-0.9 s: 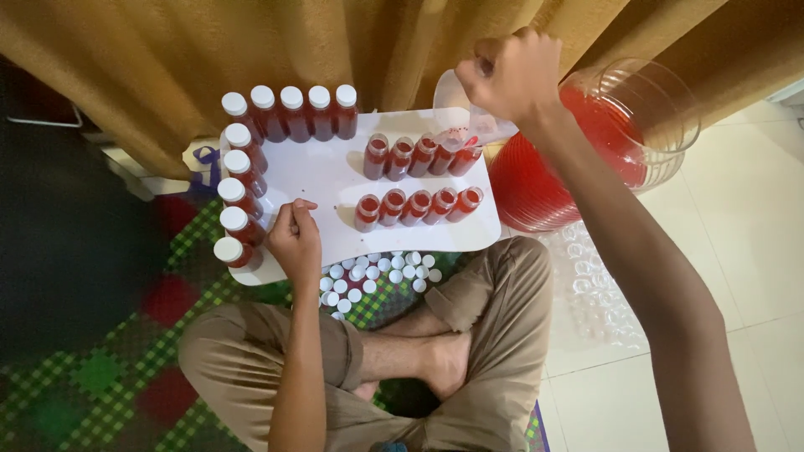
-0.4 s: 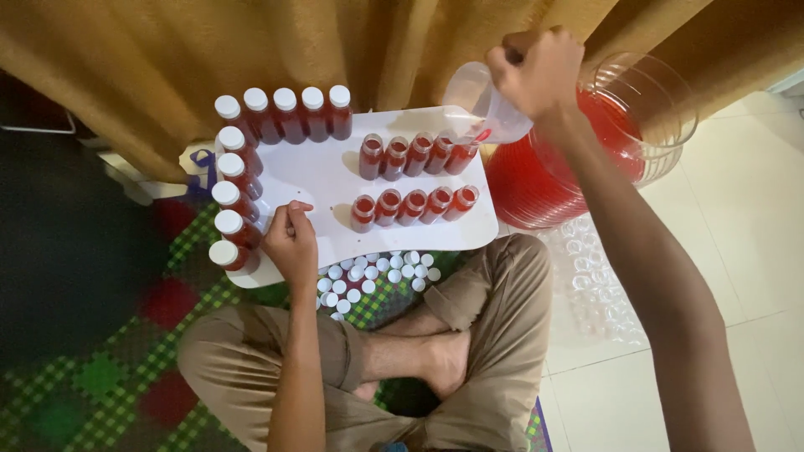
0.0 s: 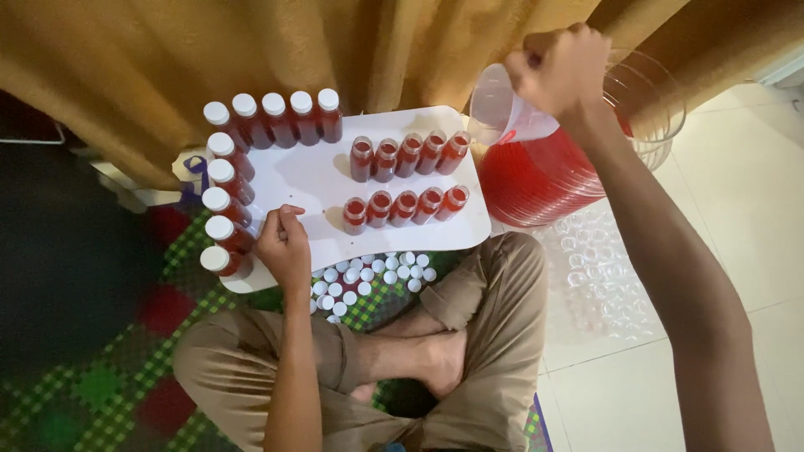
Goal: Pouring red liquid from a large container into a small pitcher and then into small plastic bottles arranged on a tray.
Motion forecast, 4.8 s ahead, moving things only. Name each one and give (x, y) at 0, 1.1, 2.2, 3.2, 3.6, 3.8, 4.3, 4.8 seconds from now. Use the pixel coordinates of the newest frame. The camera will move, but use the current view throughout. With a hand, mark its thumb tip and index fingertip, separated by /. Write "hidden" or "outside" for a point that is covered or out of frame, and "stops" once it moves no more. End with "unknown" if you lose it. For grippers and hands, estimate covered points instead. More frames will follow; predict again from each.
small translucent plastic pitcher: (509, 105) (497, 106) (664, 92) (610, 143) stops
left hand: (285, 211)/(303, 214) (284, 210)/(302, 215) (305, 207)/(321, 210) (300, 216)/(306, 209) (298, 207)/(301, 201) (299, 210)/(301, 204) (301, 209)/(306, 207) (300, 213)/(305, 211)
right hand: (523, 57)/(544, 77) (492, 67)/(513, 88) (702, 101)/(704, 116) (650, 132)/(661, 139) (420, 292)/(421, 286) (404, 285)/(403, 275) (398, 288)/(395, 284) (426, 256)/(405, 243)

